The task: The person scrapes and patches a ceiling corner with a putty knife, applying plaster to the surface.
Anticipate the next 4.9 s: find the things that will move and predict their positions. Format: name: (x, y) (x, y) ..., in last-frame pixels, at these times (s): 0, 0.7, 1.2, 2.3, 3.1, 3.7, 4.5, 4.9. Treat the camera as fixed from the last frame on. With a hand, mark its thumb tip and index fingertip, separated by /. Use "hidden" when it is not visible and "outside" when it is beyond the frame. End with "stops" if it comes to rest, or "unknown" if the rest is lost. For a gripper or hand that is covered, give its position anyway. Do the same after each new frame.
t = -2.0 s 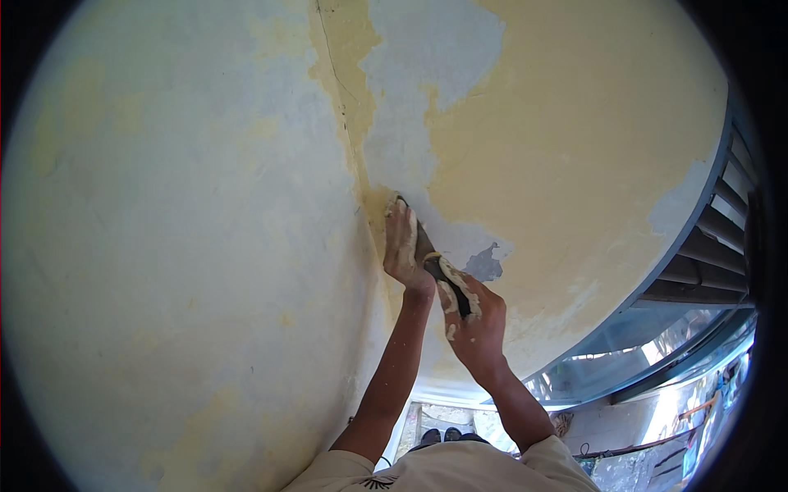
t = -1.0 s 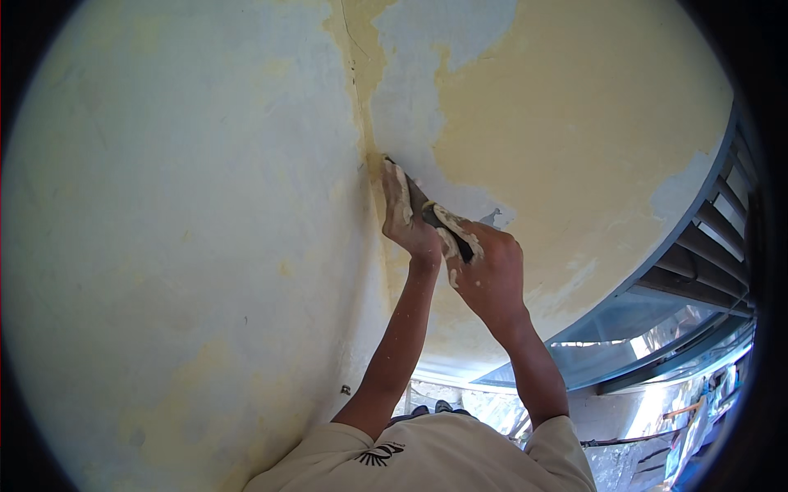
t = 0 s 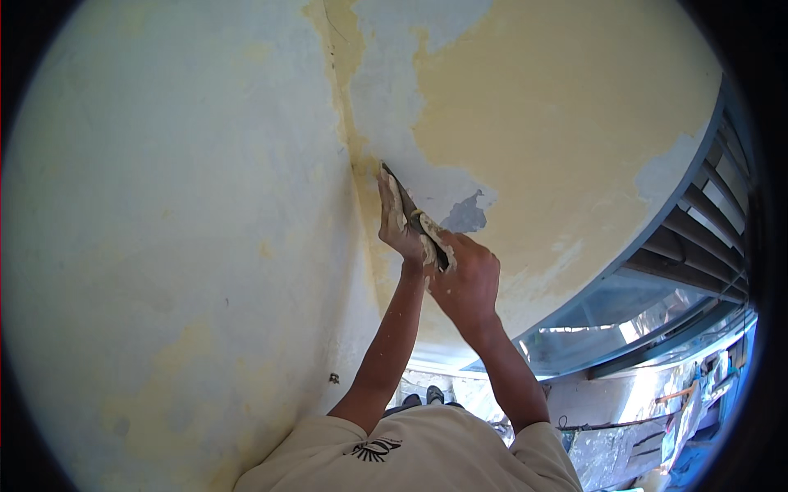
black-handled putty knife: (414, 215) (425, 225) (422, 214) (400, 179) (385, 193) (420, 215) (398, 223) (410, 239)
left hand: (411, 196)/(388, 178) (417, 201)/(402, 180) (410, 191)/(391, 169) (405, 170)/(381, 144) (429, 206)/(403, 178) (424, 207)/(385, 186) (400, 217)/(374, 197) (405, 233)/(383, 211)
right hand: (438, 259)/(440, 236) (439, 267)/(444, 240) (439, 253)/(447, 225) (422, 226)/(427, 196) (411, 238)/(410, 216) (431, 251)/(430, 221) (419, 262)/(423, 240) (431, 280)/(435, 257)

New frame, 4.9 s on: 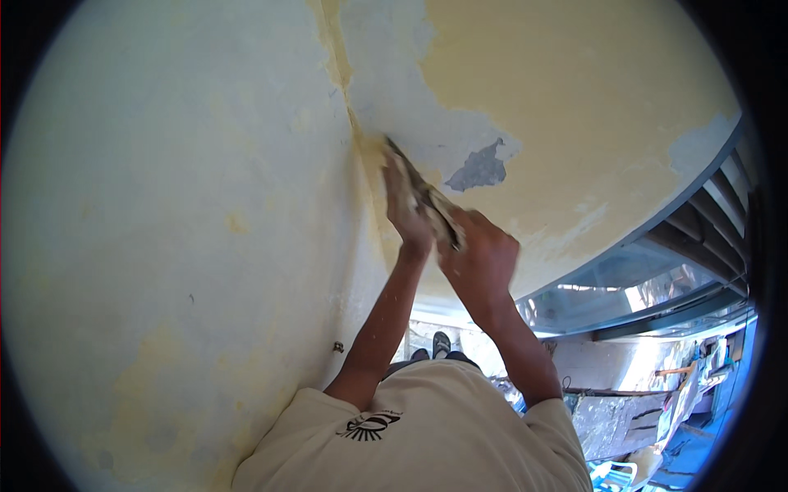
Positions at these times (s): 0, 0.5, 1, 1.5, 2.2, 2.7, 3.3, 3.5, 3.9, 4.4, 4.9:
black-handled putty knife: (421, 192) (438, 201) (457, 211) (447, 217) (441, 193) (465, 246) (490, 271) (489, 247) (479, 245) (465, 243) (471, 248)
left hand: (415, 184)/(390, 160) (440, 189)/(412, 166) (447, 192)/(432, 170) (435, 192)/(415, 177) (431, 175)/(412, 157) (429, 368)/(413, 368) (450, 253)/(467, 252) (450, 216)/(469, 215) (448, 210)/(462, 212) (431, 209)/(443, 209) (442, 211)/(454, 212)
right hand: (446, 239)/(451, 213) (458, 238)/(465, 223) (472, 250)/(479, 232) (460, 256)/(466, 235) (464, 228)/(468, 207) (478, 268)/(485, 253) (504, 295)/(507, 277) (504, 277)/(507, 262) (489, 269)/(492, 258) (478, 273)/(482, 258) (481, 273)/(485, 263)

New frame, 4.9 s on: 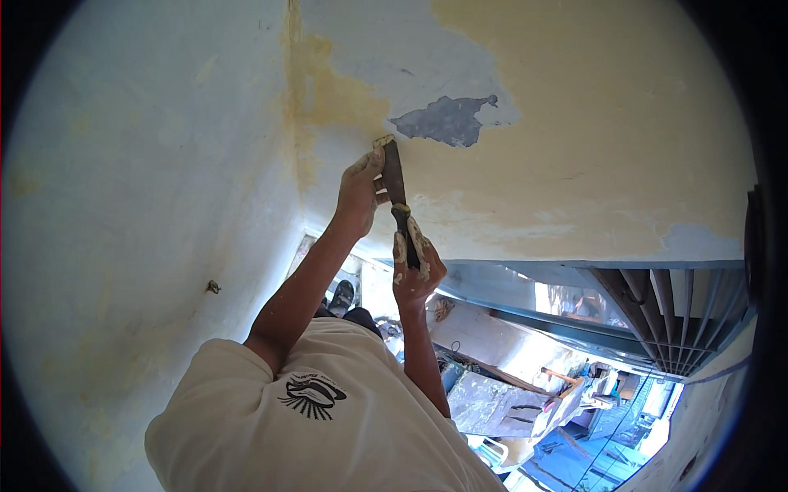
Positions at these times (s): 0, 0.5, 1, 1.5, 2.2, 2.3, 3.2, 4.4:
black-handled putty knife: (399, 207) (396, 208) (405, 196) (407, 192) (400, 183) (400, 173) (411, 176) (382, 167)
left hand: (379, 152)/(393, 157) (377, 152)/(390, 157) (387, 140)/(398, 151) (384, 136)/(397, 145) (372, 121)/(390, 130) (370, 119)/(388, 128) (367, 114)/(385, 117) (348, 109)/(368, 111)
right hand: (401, 240)/(410, 230) (396, 239)/(416, 220) (404, 230)/(419, 221) (409, 235)/(421, 223) (403, 220)/(415, 210) (403, 218)/(415, 209) (406, 213)/(426, 198) (389, 206)/(411, 185)

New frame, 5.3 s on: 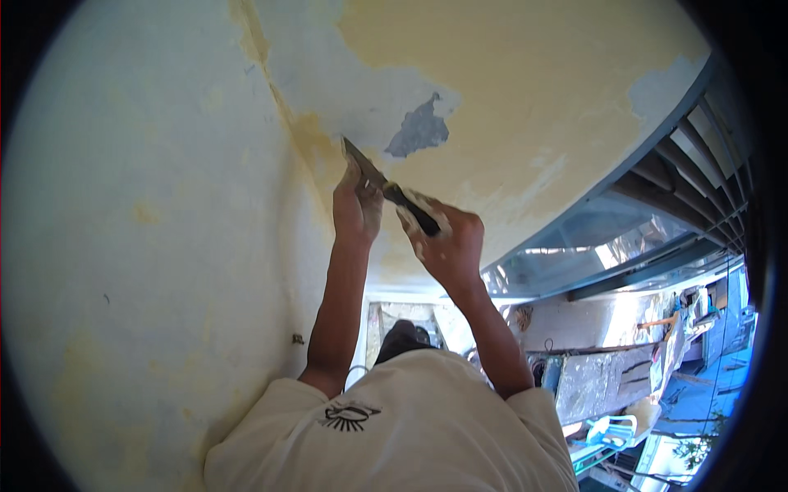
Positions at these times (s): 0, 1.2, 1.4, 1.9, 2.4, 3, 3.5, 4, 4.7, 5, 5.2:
black-handled putty knife: (389, 188) (382, 182) (346, 174) (372, 196) (391, 225) (384, 227) (382, 220) (381, 228) (382, 212) (382, 215) (383, 226)
left hand: (344, 162)/(356, 157) (336, 149)/(352, 144) (311, 146)/(327, 139) (338, 164)/(352, 163) (374, 187)/(389, 192) (371, 185)/(385, 190) (370, 180)/(385, 187) (368, 181)/(383, 187) (364, 170)/(381, 178) (370, 173)/(383, 180) (370, 181)/(384, 189)
right hand: (406, 212)/(415, 193) (399, 205)/(404, 186) (376, 206)/(378, 184) (385, 221)/(392, 210) (387, 230)/(390, 252) (381, 228)/(382, 255) (380, 229)/(380, 256) (377, 230)/(377, 259) (376, 234)/(371, 221) (382, 220)/(384, 248) (379, 229)/(381, 258)

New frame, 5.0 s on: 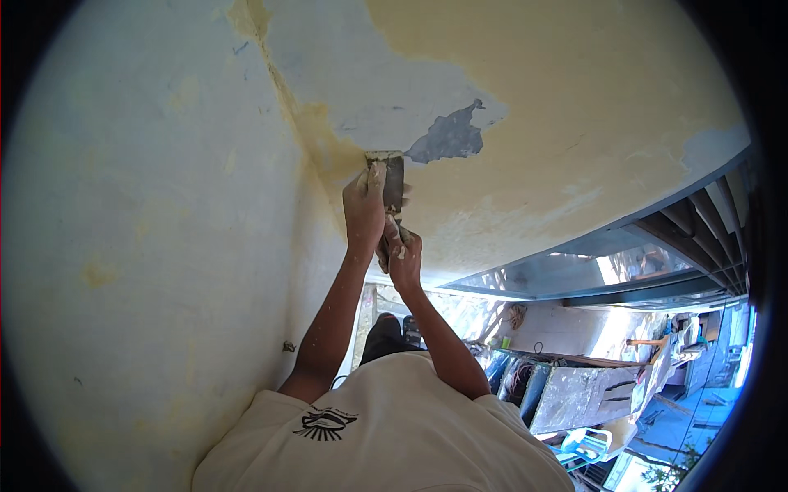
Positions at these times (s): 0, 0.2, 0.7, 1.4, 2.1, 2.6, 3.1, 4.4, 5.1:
black-handled putty knife: (392, 216) (392, 228) (388, 225) (388, 218) (392, 225) (394, 231) (396, 232) (435, 221) (423, 208)
left hand: (383, 169)/(397, 177) (383, 178)/(397, 187) (379, 172)/(393, 179) (379, 174)/(394, 183) (384, 182)/(397, 189) (387, 185)/(401, 193) (390, 185)/(403, 193) (394, 183)/(414, 187) (384, 174)/(403, 175)
right hand: (391, 223)/(389, 251) (387, 231)/(385, 261) (385, 226)/(383, 253) (384, 235)/(378, 229) (386, 231)/(384, 256) (387, 239)/(383, 253) (391, 239)/(390, 265) (449, 252)/(456, 238) (441, 242)/(450, 221)

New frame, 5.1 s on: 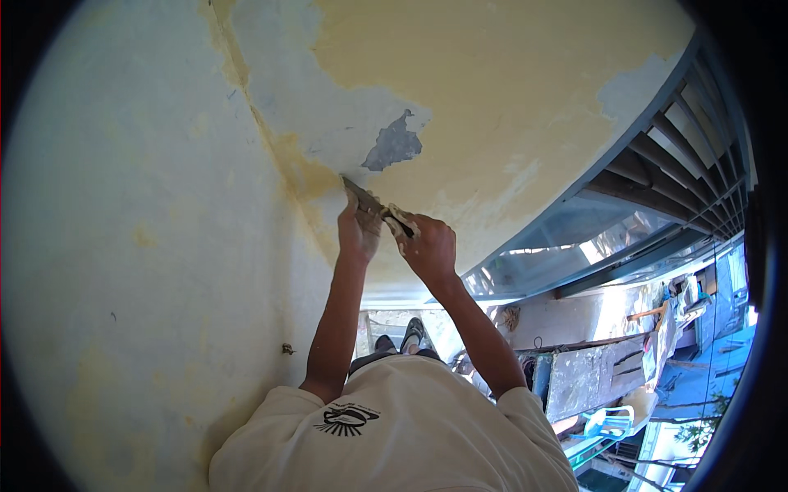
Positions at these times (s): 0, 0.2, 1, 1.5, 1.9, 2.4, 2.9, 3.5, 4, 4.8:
black-handled putty knife: (384, 213) (377, 219) (362, 221) (376, 235) (363, 237) (361, 238) (427, 299) (478, 252) (478, 247) (400, 263)
left hand: (347, 190)/(363, 189) (341, 193)/(357, 192) (326, 199)/(341, 201) (350, 197)/(365, 209) (346, 196)/(356, 213) (348, 198)/(356, 214) (373, 325)/(365, 322) (398, 307)/(394, 303) (466, 228)/(466, 228) (373, 250)/(386, 253)
right hand: (404, 238)/(408, 219) (400, 247)/(404, 229) (383, 243)/(388, 229) (381, 251)/(381, 251) (361, 251)/(363, 261) (361, 248)/(362, 258) (424, 301)/(436, 304) (481, 262)/(474, 263) (482, 258)/(472, 264) (413, 279)/(415, 268)

